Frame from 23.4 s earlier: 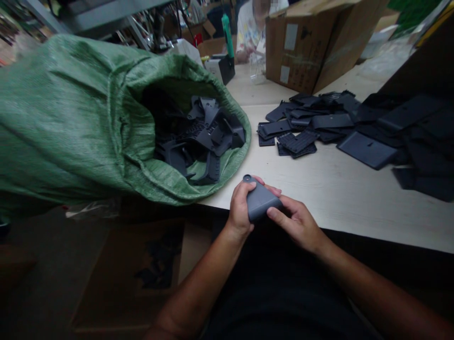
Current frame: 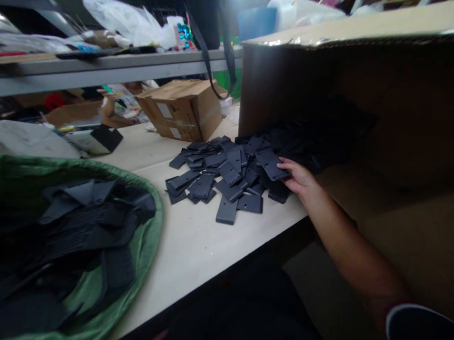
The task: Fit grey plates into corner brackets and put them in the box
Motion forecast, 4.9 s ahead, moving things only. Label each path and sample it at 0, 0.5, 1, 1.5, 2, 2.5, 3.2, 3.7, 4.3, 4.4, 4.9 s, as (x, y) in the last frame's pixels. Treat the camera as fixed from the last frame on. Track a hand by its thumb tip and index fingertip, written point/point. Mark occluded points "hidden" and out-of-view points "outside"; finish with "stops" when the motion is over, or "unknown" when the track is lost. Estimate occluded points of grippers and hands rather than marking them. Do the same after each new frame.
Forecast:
flat grey plate: (272, 165) (223, 234) (208, 245) (210, 244) (213, 217) (231, 246) (198, 289) (199, 286) (200, 298) (203, 301) (206, 312)
grey corner bracket: hidden (83, 308) (108, 288) (84, 304) (158, 310) (189, 298) (182, 291) (181, 286) (178, 289) (183, 287) (189, 300)
right hand: (275, 166)/(278, 159) (226, 232)/(225, 220) (220, 253)/(210, 250) (216, 255)/(209, 241) (218, 230)/(212, 214) (227, 249)/(224, 235) (204, 314)/(196, 275) (200, 311)/(195, 272) (196, 291)/(196, 279) (197, 295)/(195, 283) (196, 322)/(201, 303)

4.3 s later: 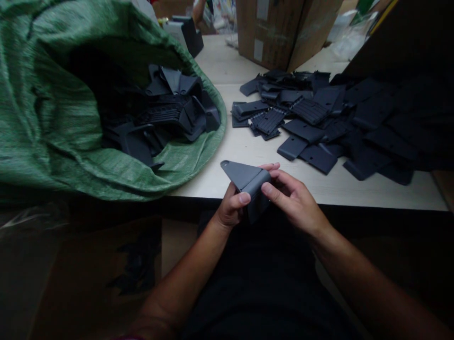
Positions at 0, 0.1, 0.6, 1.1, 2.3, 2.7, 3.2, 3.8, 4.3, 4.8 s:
flat grey plate: (258, 195) (261, 199) (259, 209) (268, 203) (233, 167) (247, 184) (253, 208) (255, 215) (254, 215) (249, 213)
grey corner bracket: (243, 178) (249, 178) (248, 192) (256, 198) (219, 180) (231, 185) (247, 192) (250, 198) (249, 198) (241, 189)
left hand: (248, 193)/(266, 169) (253, 196)/(273, 173) (248, 164)/(245, 166) (274, 201)/(252, 208) (212, 162)/(215, 170) (222, 167)/(230, 181) (249, 174)/(252, 177) (251, 175)/(256, 181) (253, 177)/(255, 181) (239, 171)/(242, 174)
right hand: (260, 187)/(257, 182) (261, 190)/(254, 184) (252, 209)/(253, 202) (253, 221)/(260, 216) (279, 171)/(273, 182) (251, 195)/(244, 195) (246, 216)/(245, 209) (245, 224)/(249, 217) (256, 217)/(248, 200) (262, 209)/(255, 212)

